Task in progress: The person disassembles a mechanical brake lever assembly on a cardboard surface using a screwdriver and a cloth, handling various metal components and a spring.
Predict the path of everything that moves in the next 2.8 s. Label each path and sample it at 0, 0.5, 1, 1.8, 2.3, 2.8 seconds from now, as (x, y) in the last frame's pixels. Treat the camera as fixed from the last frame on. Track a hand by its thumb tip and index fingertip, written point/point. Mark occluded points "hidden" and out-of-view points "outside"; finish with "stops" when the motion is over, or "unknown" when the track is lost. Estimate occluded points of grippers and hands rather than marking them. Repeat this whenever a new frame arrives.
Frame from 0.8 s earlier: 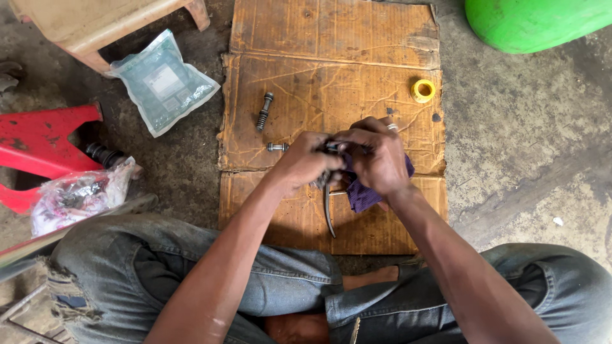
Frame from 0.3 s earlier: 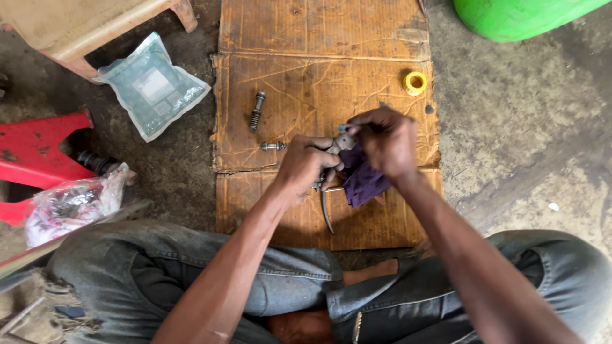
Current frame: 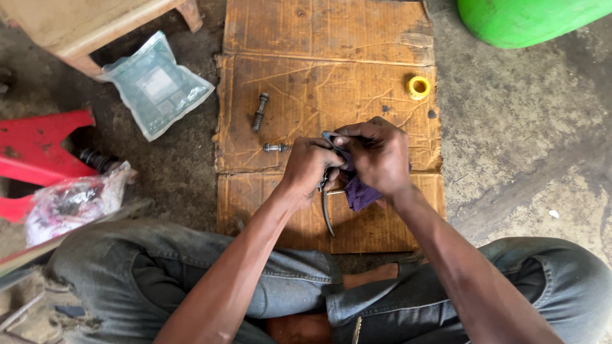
small blue-green piece of sandpaper: (328, 137) (337, 131) (343, 125) (343, 125) (347, 118) (332, 132)
left hand: (336, 158)/(339, 164) (336, 166)/(337, 154) (335, 167)/(341, 151) (334, 153)/(333, 155) (337, 161)/(336, 146) (338, 156)/(336, 151)
right hand: (354, 137)/(343, 132) (361, 131)/(349, 123) (351, 120)/(353, 118) (354, 128)/(357, 126) (355, 123)/(360, 117) (342, 136)/(346, 128)

